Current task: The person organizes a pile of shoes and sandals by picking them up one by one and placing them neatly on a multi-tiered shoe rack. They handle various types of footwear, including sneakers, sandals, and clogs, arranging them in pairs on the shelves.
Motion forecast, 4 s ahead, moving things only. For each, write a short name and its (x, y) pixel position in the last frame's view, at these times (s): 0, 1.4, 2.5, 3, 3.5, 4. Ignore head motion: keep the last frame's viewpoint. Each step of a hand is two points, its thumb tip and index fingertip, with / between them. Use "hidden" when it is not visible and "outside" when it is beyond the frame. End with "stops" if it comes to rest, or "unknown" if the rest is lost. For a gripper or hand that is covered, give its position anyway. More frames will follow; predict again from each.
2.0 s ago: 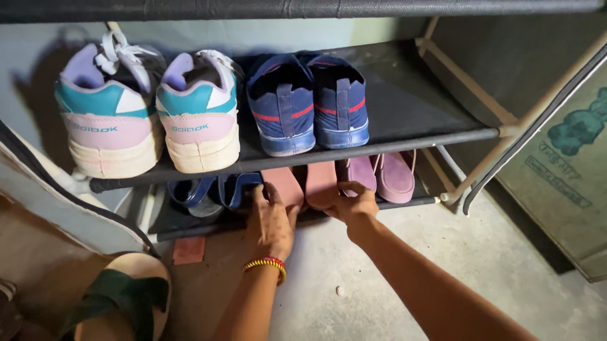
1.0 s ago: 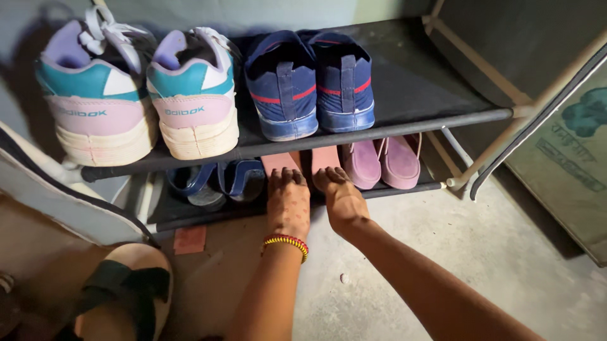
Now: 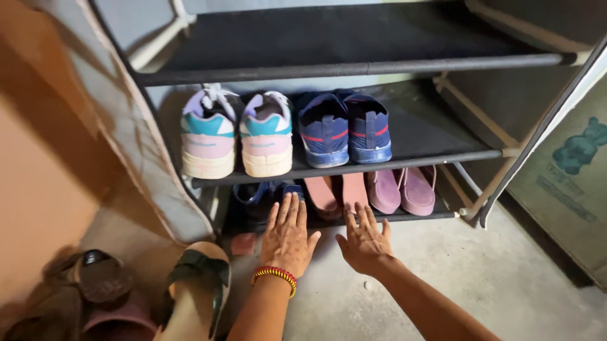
cream slide with green straps: (196, 296) (196, 296) (196, 296) (196, 296) (196, 296) (180, 336)
left hand: (318, 233)/(301, 199) (309, 226)/(291, 197) (294, 223)/(274, 195) (222, 255)/(201, 221) (126, 317)/(97, 277) outside
right hand: (339, 236)/(349, 204) (313, 208)/(322, 191) (310, 227)/(321, 205) (262, 246)/(281, 230) (196, 289)/(220, 271) (166, 284)/(187, 275)

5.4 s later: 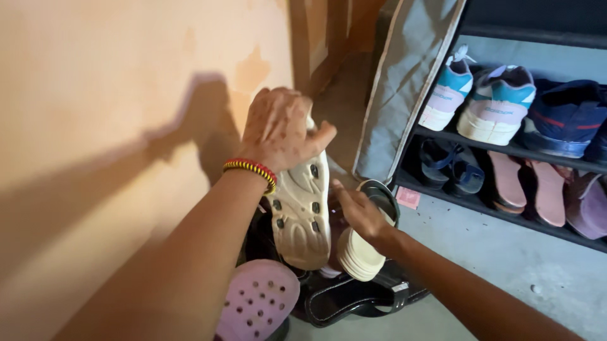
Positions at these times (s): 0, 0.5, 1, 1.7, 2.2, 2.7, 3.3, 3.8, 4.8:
cream slide with green straps: (365, 242) (365, 242) (365, 242) (373, 234) (375, 239) (380, 238) (439, 255) (524, 277) outside
cream slide with green straps: (301, 199) (331, 193) (325, 188) (325, 210) (323, 200) (325, 202) (359, 242) (413, 248) outside
left hand: (326, 127)/(300, 132) (338, 114)/(317, 117) (327, 159)/(307, 127) (322, 192)/(338, 170) (365, 197)/(351, 187) (377, 187)/(361, 204) (403, 196)/(388, 210) (467, 198)/(451, 216) outside
right hand: (336, 183)/(321, 205) (366, 164)/(331, 172) (343, 164)/(334, 173) (380, 202)/(377, 205) (360, 208)/(356, 205) (366, 202)/(357, 203) (398, 207)/(388, 214) (449, 216)/(453, 221) outside

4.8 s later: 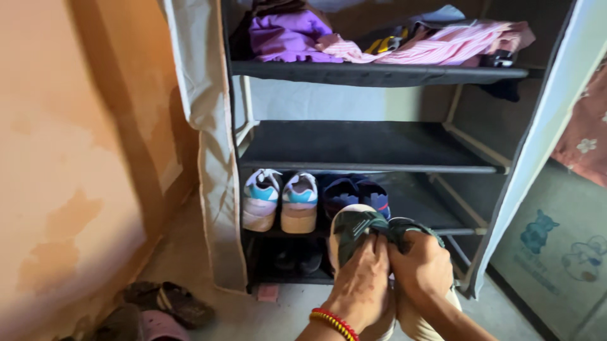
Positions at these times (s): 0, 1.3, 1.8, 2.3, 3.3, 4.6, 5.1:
cream slide with green straps: (424, 279) (476, 214) (453, 212) (446, 200) (440, 199) (444, 197) (438, 194)
cream slide with green straps: (360, 260) (423, 208) (408, 205) (401, 203) (403, 200) (402, 196) (401, 194)
left hand: (379, 274)/(381, 236) (440, 235)/(424, 206) (428, 235)/(419, 211) (417, 228)/(409, 210) (425, 227)/(409, 203) (409, 220)/(404, 203) (406, 221)/(402, 204)
right hand: (387, 242)/(400, 240) (442, 193)/(452, 193) (428, 189)/(435, 186) (419, 193)/(427, 193) (431, 215)/(445, 200) (424, 226)/(444, 205) (423, 226)/(444, 205)

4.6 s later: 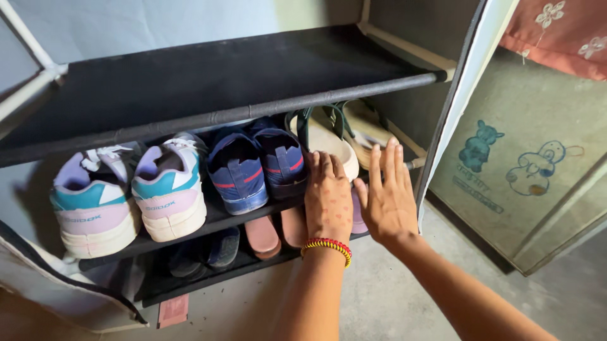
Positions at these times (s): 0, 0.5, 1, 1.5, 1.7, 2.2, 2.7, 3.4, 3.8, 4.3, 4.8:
left hand: (337, 175)/(328, 153) (334, 175)/(327, 153) (338, 200)/(326, 165) (296, 254)/(268, 214) (276, 272)/(244, 231) (193, 324)/(152, 284) outside outside outside outside outside
right hand: (357, 180)/(379, 146) (356, 182)/(378, 146) (351, 182)/(376, 149) (334, 214)/(358, 176) (325, 231)/(348, 189) (263, 303)/(272, 266) outside outside outside outside outside

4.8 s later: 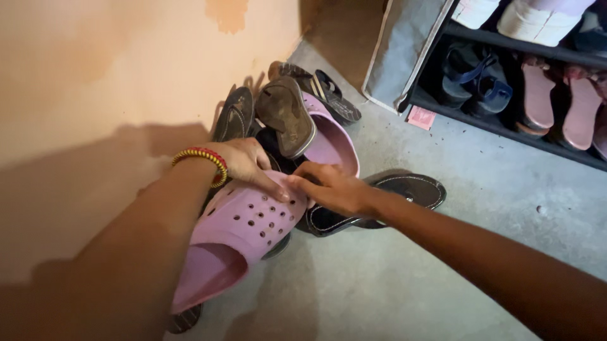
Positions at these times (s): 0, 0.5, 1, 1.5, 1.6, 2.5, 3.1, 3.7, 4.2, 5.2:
pink clog: (235, 239) (272, 168) (289, 124) (286, 132) (285, 129) (285, 125) (281, 94) (345, 100) (334, 116) (365, 52)
pink clog: (330, 142) (330, 142) (330, 142) (330, 142) (330, 142) (338, 147) (351, 144) (408, 95) (387, 137) (408, 107)
left hand: (279, 199)/(264, 182) (289, 109)/(270, 95) (272, 57)/(258, 68) (293, 90)/(250, 65) (302, 106)/(252, 61) (277, 111)/(268, 72) (269, 82)/(264, 49) (321, 91)/(316, 46) (355, 120)/(337, 125) (385, 101)/(362, 87)
right hand: (291, 181)/(294, 181) (310, 104)/(307, 118) (301, 123)/(313, 91) (357, 123)/(360, 96) (352, 127)/(360, 98) (346, 145)/(356, 137) (364, 127)/(371, 130) (442, 87)/(457, 94) (411, 142)/(419, 143) (439, 76)/(478, 22)

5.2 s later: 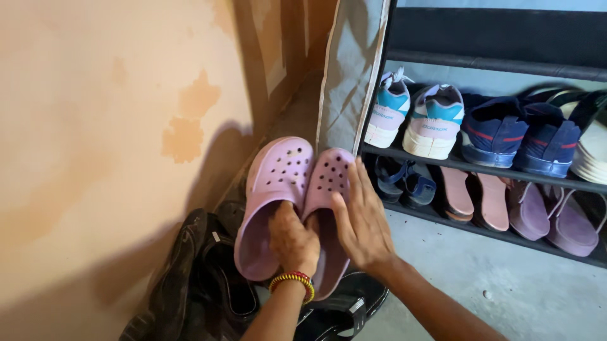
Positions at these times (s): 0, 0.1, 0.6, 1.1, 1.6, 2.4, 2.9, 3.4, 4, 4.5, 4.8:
pink clog: (272, 204) (278, 206) (255, 204) (275, 205) (269, 208) (260, 223) (266, 219) (298, 199) (336, 176) (392, 159) (408, 142)
pink clog: (330, 218) (336, 222) (316, 201) (335, 232) (328, 231) (316, 214) (326, 207) (365, 189) (417, 171) (502, 165) (534, 146)
left hand: (313, 213)/(293, 203) (319, 214)/(294, 199) (299, 194)/(278, 191) (316, 215)/(300, 197) (307, 214)/(291, 200) (300, 208)/(279, 210) (313, 207)/(296, 213) (358, 190)/(336, 197) (410, 168)/(367, 168) (464, 179)/(444, 152) (486, 173)/(461, 139)
right hand: (338, 202)/(356, 164) (333, 185)/(352, 155) (349, 212)/(347, 190) (321, 196)/(315, 172) (315, 206)/(326, 176) (314, 262)/(328, 212) (313, 263)/(318, 220) (345, 240)/(351, 201) (382, 220)/(393, 198) (456, 185)/(471, 185) (479, 173)/(496, 174)

